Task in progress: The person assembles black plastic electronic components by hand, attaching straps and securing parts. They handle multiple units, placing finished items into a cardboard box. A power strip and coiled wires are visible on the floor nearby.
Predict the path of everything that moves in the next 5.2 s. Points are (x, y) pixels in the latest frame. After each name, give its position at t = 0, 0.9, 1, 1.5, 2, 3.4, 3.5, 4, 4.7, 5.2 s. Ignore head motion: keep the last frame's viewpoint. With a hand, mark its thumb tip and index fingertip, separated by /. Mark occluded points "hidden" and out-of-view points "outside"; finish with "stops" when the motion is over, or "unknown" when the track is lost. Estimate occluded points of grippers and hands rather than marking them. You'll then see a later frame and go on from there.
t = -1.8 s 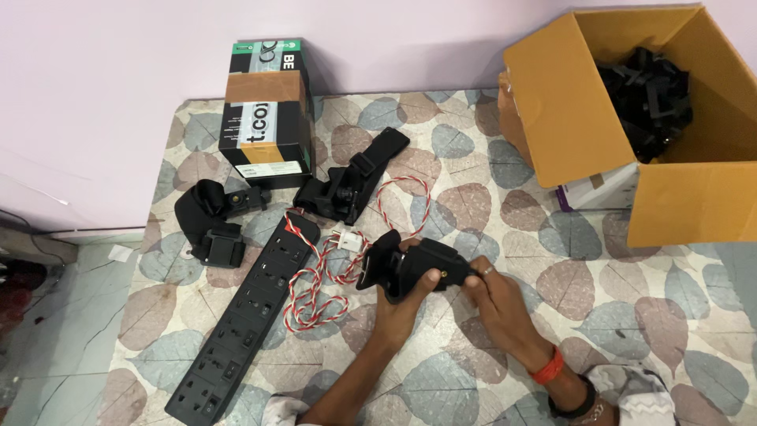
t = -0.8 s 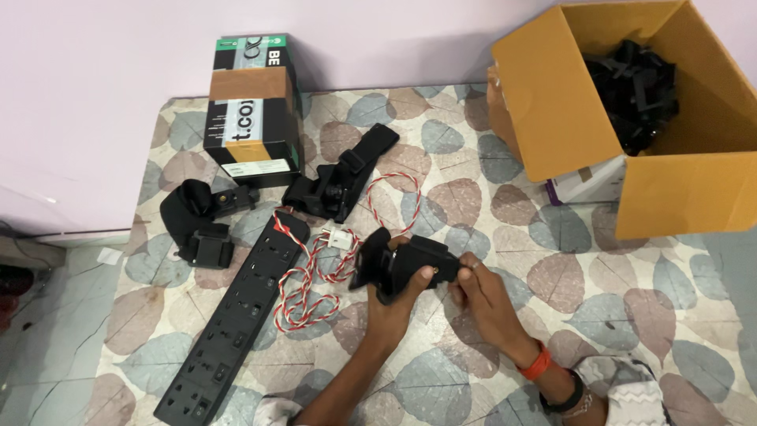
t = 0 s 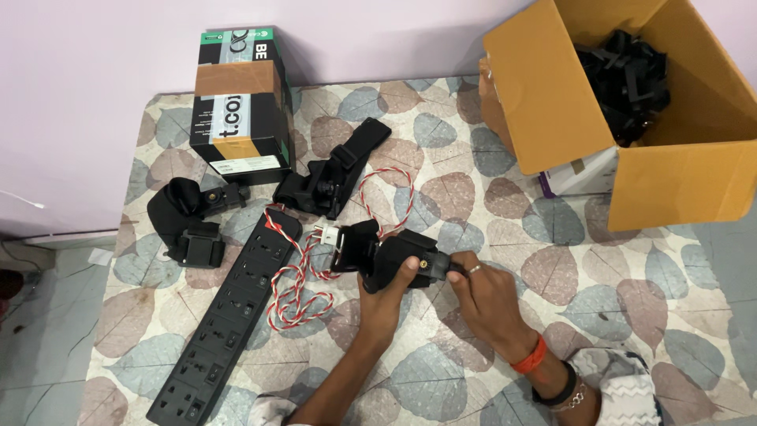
black phone mount with wrapped strap: (392, 257) (390, 260) (388, 257) (389, 256) (391, 254) (416, 272) (419, 274) (409, 257) (389, 252) (389, 253)
left hand: (414, 262)/(409, 247) (415, 267)/(398, 241) (413, 260)/(404, 243) (413, 260)/(409, 246) (412, 256)/(420, 248) (449, 295)/(428, 243) (442, 289)/(429, 250) (426, 264)/(418, 236) (411, 257)/(401, 235) (413, 261)/(398, 235)
right hand: (453, 270)/(456, 267) (452, 261)/(446, 275) (452, 269)/(451, 263) (452, 266)/(451, 271) (450, 265)/(453, 260) (440, 285)/(450, 262) (439, 285)/(451, 264) (453, 266)/(450, 250) (444, 275)/(451, 268) (447, 270)/(445, 271)

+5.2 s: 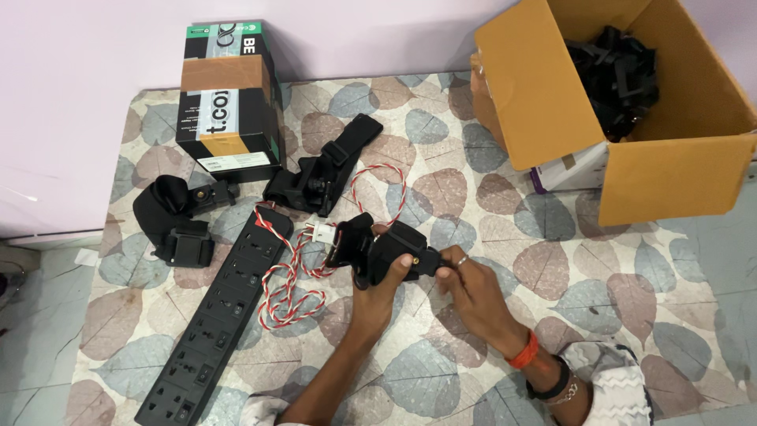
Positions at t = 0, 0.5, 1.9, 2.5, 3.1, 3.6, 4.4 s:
black phone mount with wrapped strap: (383, 251) (383, 251) (417, 267) (410, 262) (371, 245) (387, 249) (387, 247)
left hand: (408, 259)/(392, 232) (408, 257)/(392, 232) (443, 291)/(432, 243) (429, 271)/(424, 243) (384, 243)/(375, 218) (408, 258)/(392, 229) (409, 258)/(392, 228)
right hand: (441, 268)/(439, 269) (443, 270)/(448, 268) (436, 280)/(445, 257) (442, 275)/(440, 250) (447, 261)/(440, 261) (446, 268)/(446, 259) (445, 269)/(451, 262)

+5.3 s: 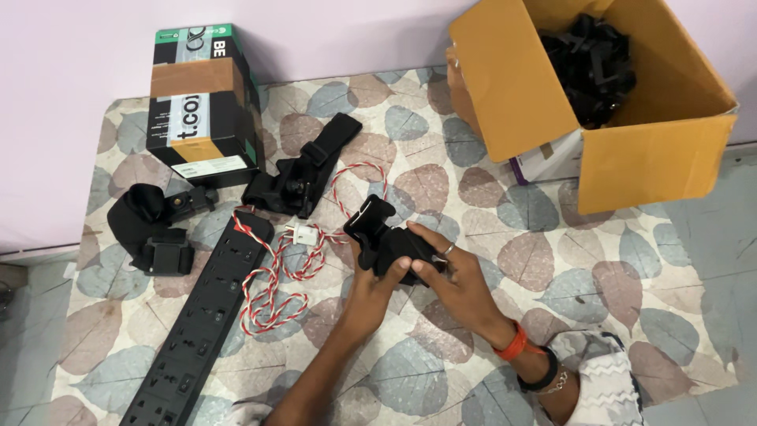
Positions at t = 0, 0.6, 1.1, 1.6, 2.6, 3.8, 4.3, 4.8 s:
black phone mount with wrapped strap: (390, 243) (501, 153) (652, 28) (603, 83) hidden hidden hidden hidden
black phone mount with loose strap: (300, 172) (300, 172) (300, 172) (300, 172) (300, 172) (383, 135) (440, 176) (404, 232)
red and white twisted cord with plug: (299, 252) (299, 252) (299, 252) (299, 252) (299, 252) (299, 252) (294, 264) (262, 251)
left hand: (405, 262)/(388, 232) (513, 171)/(494, 145) (666, 43)/outside (592, 77)/(592, 25) (441, 148)/(440, 131) (413, 158)/(406, 127) (410, 255)/(413, 245) (351, 204)/(344, 180)
right hand: (414, 264)/(410, 227) (520, 186)/(538, 140) (668, 58)/(689, 19) (600, 93)/(607, 71) (537, 136)/(540, 129) (437, 208)/(447, 182) (446, 216)/(453, 185) (444, 231)/(434, 212)

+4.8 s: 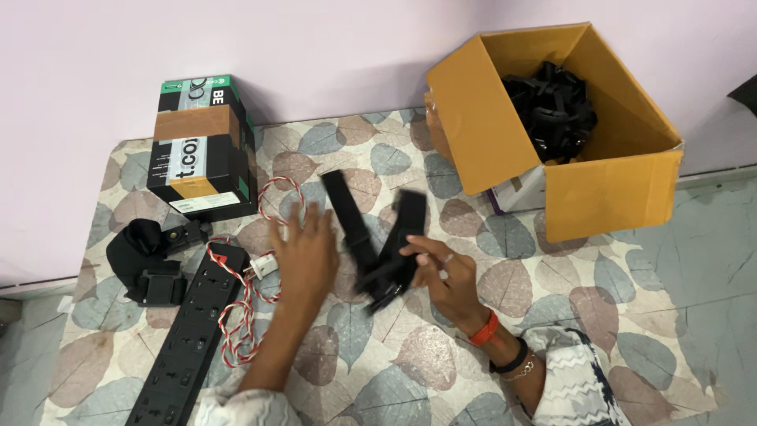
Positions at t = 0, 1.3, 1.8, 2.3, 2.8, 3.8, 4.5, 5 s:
black phone mount with loose strap: (386, 258) (392, 258) (395, 259) (394, 267) (386, 281) (384, 289) (378, 273) (395, 270)
left hand: (334, 231)/(328, 209) (377, 272)/(363, 246) (377, 283)/(361, 244) (366, 280)/(364, 237) (356, 264)/(375, 256) (363, 272)/(374, 258) (347, 262)/(356, 247) (366, 268)/(369, 257)
right hand: (418, 254)/(409, 238) (399, 267)/(402, 249) (393, 283)/(379, 272) (394, 280)/(402, 236) (393, 288)/(381, 253) (383, 289)/(385, 283) (368, 310)/(380, 255) (387, 283)/(389, 247)

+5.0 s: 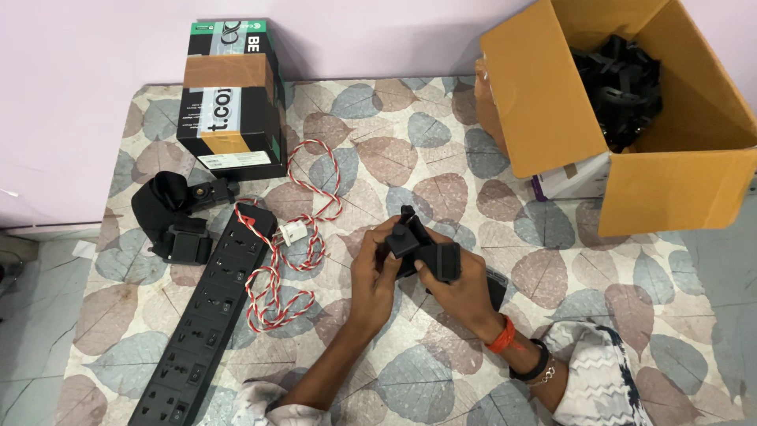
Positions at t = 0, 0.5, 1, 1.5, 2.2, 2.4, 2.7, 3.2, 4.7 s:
black phone mount with loose strap: (422, 250) (427, 254) (419, 256) (427, 262) (423, 262) (431, 257) (432, 255) (429, 254) (390, 247)
left hand: (399, 248)/(401, 236) (406, 254)/(407, 242) (381, 238)/(393, 231) (388, 249)/(404, 235) (389, 242)/(392, 220) (408, 266)/(398, 221) (419, 292)/(399, 217) (427, 273)/(379, 213) (391, 249)/(362, 200)
right hand: (418, 265)/(423, 227) (414, 264)/(422, 235) (423, 260)/(437, 247) (434, 250)/(436, 237) (426, 251)/(428, 228) (434, 247)/(434, 229) (437, 242)/(437, 224) (435, 241)/(440, 222) (413, 268)/(403, 259)

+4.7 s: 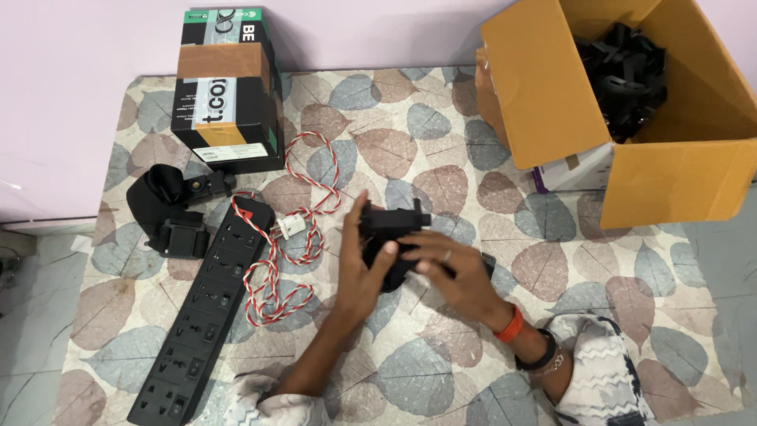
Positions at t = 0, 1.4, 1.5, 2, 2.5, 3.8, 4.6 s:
black phone mount with loose strap: (393, 241) (407, 246) (412, 248) (428, 254) (432, 281) (413, 261) (411, 258)
left hand: (394, 244)/(364, 194) (394, 240)/(383, 212) (405, 248)/(389, 214) (421, 262)/(409, 249) (431, 264)/(416, 253) (403, 246)/(399, 234) (397, 241)/(395, 228)
right hand: (416, 263)/(406, 254) (436, 243)/(432, 237) (444, 237)/(438, 234) (455, 238)/(444, 234) (474, 239)/(468, 251) (430, 228)/(424, 241) (436, 243)/(437, 222)

